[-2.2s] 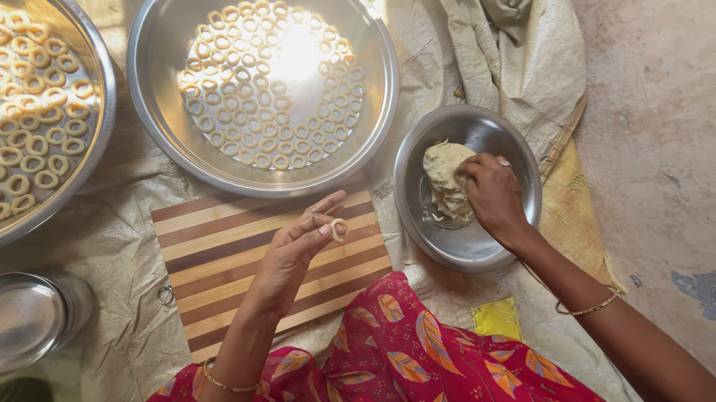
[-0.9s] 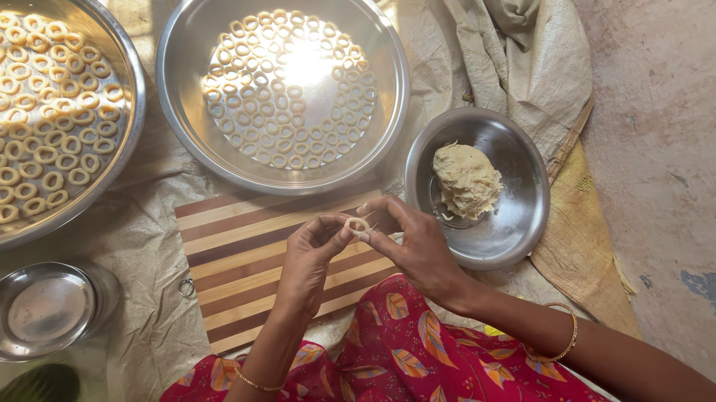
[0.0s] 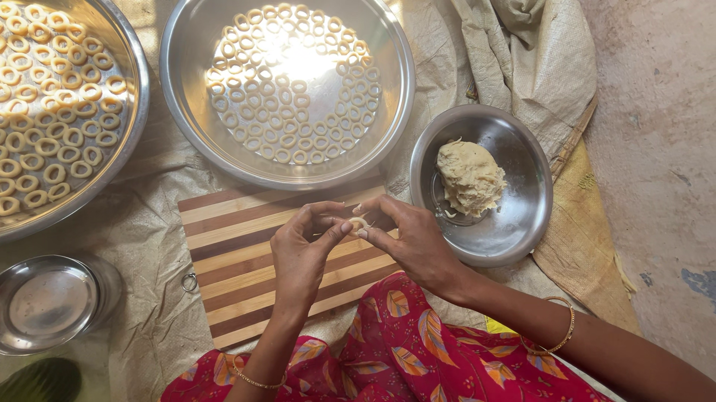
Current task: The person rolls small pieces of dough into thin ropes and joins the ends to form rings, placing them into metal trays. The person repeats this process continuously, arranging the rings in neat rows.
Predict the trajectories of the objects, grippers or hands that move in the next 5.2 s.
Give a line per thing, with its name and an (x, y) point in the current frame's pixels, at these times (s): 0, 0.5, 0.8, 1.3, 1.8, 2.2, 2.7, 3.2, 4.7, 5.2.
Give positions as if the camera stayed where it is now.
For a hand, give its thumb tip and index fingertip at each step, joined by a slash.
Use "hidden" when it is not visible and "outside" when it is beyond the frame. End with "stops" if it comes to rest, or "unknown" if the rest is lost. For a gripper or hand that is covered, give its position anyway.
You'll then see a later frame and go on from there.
small dough ring: (357, 226) (362, 225) (361, 222) (343, 92) (330, 79) (320, 71) (320, 73) hidden hidden hidden
left hand: (349, 223)/(342, 206) (355, 230)/(345, 206) (350, 230)/(339, 204) (286, 205)/(282, 187) (264, 203)/(266, 191) (269, 204)/(272, 193) (267, 202)/(273, 192) (260, 207)/(270, 196) outside outside
right hand: (358, 231)/(359, 214) (366, 231)/(366, 216) (365, 225)/(365, 213) (344, 98)/(344, 92) (312, 79)/(301, 72) (315, 78)/(310, 69) (318, 75)/(313, 69) (340, 88)/(339, 80) unknown

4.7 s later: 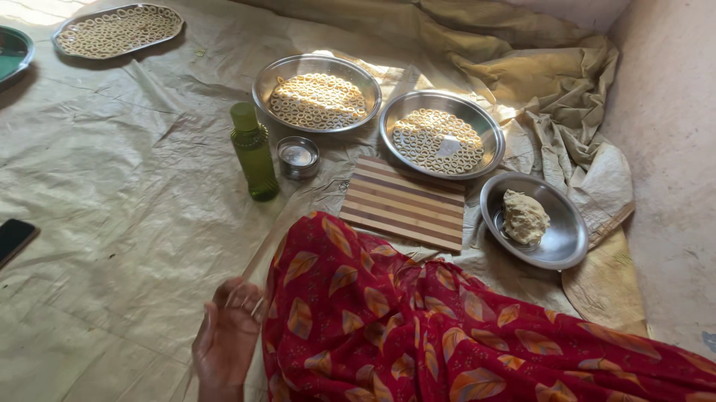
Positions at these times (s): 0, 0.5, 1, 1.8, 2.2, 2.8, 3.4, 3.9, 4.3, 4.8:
left hand: (206, 301)/(236, 278) (313, 294)/(349, 277) (299, 284)/(335, 265) (313, 206)/(332, 193) (381, 131)/(387, 126) (362, 144)/(367, 141) (365, 150)/(371, 145) (364, 149)/(370, 145) (364, 150)/(370, 146) (419, 163)/(428, 162)

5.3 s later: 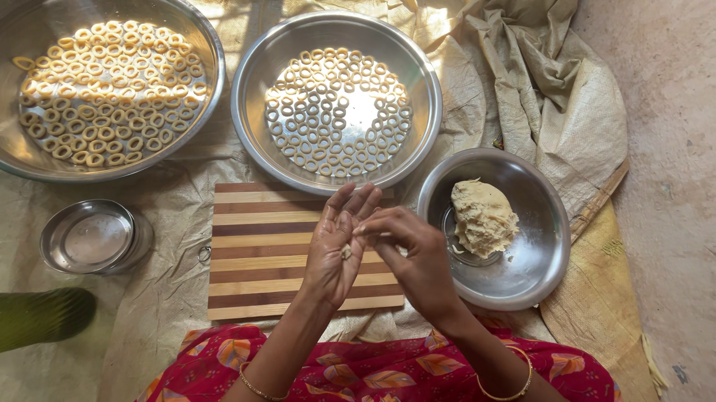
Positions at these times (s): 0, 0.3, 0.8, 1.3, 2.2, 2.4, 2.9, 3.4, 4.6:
small piece of dough: (346, 252) hidden hidden hidden (385, 274) (392, 280) hidden hidden hidden
left hand: (347, 210)/(356, 186) (357, 240)/(385, 211) (356, 249)/(370, 221) (345, 251)/(384, 233) (342, 233)/(414, 228) (350, 237)/(425, 234) (351, 256)/(384, 225) (359, 249)/(393, 226) (357, 235)/(397, 219)
right hand: (376, 251)/(366, 241) (346, 263)/(360, 202) (342, 304)/(345, 229) (380, 244)/(393, 182) (410, 206)/(410, 175) (421, 201)/(432, 158) (352, 269)/(361, 210) (341, 285)/(348, 217) (307, 305)/(309, 241)

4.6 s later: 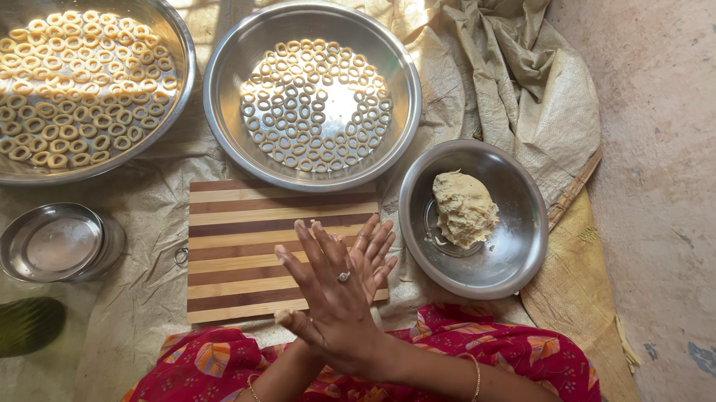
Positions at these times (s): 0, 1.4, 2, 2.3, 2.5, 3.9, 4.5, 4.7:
small piece of dough: hidden (363, 254) (374, 251) (380, 250) hidden (371, 246) (385, 254) (369, 248)
left hand: (339, 231)/(379, 214) (319, 228)/(384, 217) (293, 224)/(345, 194) (329, 230)/(387, 215) (321, 224)/(349, 197) (331, 230)/(386, 216) (328, 224)/(391, 210) (334, 229)/(382, 215)
right hand: (288, 305)/(288, 239) (375, 210)/(364, 161) (299, 302)/(284, 246) (388, 182)/(383, 143) (327, 258)/(313, 205) (378, 195)/(383, 149) (407, 171)/(421, 132) (375, 197)/(386, 151)

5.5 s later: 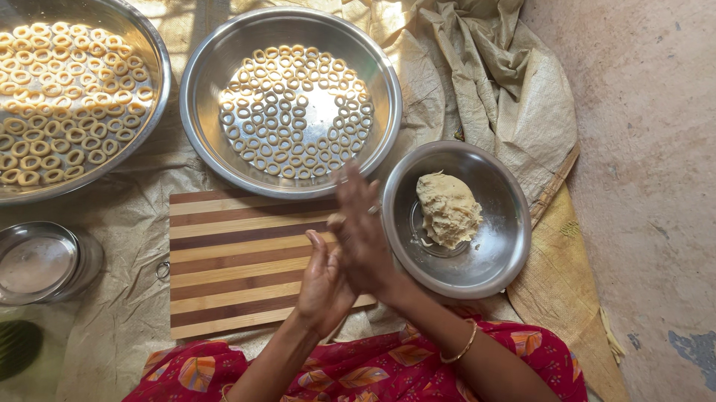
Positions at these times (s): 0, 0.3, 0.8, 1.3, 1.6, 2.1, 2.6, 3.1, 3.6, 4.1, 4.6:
small piece of dough: hidden hidden hidden (357, 251) (360, 254) (364, 258) (339, 243) (310, 224) (334, 211) (346, 209) (332, 222)
left hand: (308, 236)/(364, 216) (299, 231)/(351, 208) (308, 236)/(364, 216) (312, 232)/(376, 223) (311, 233)/(370, 219) (310, 231)/(373, 217) (298, 225)/(355, 206) (243, 208)/(309, 174) (299, 205)/(326, 199) (333, 231)/(340, 229) (326, 224)/(332, 222)
right hand: (338, 218)/(338, 172) (296, 273)/(293, 222) (335, 219)/(334, 172) (354, 198)/(358, 153) (355, 201)/(359, 157) (369, 188)/(376, 144) (276, 302)/(275, 241) (345, 202)/(326, 190) (354, 203)/(350, 192) (362, 200)/(357, 186) (338, 226)/(338, 213)

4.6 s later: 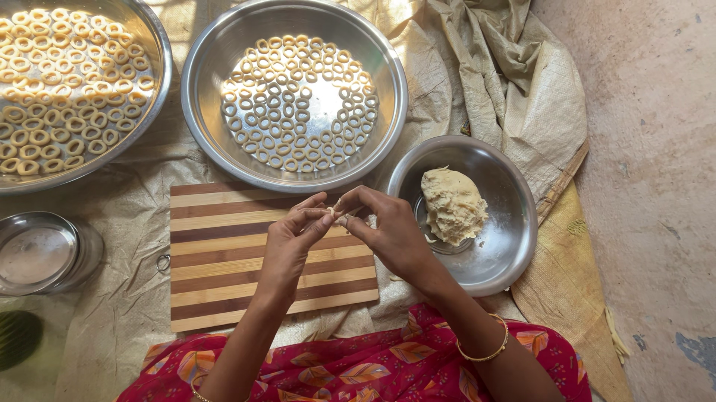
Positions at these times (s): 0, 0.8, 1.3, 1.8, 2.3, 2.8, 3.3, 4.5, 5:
left hand: (329, 219)/(335, 216) (335, 222)/(337, 212) (338, 224)/(336, 219) (330, 219)/(338, 211) (330, 224)/(331, 214) (329, 221)/(334, 209) (330, 220)/(334, 209) (317, 208)/(325, 197) (303, 196)/(329, 177)
right hand: (341, 221)/(342, 208) (346, 215)/(345, 207) (371, 201)/(367, 198) (427, 190)/(419, 181) (351, 217)/(345, 206) (349, 221)/(344, 210) (351, 218)/(344, 210) (333, 221)/(334, 208) (335, 222)/(331, 214)

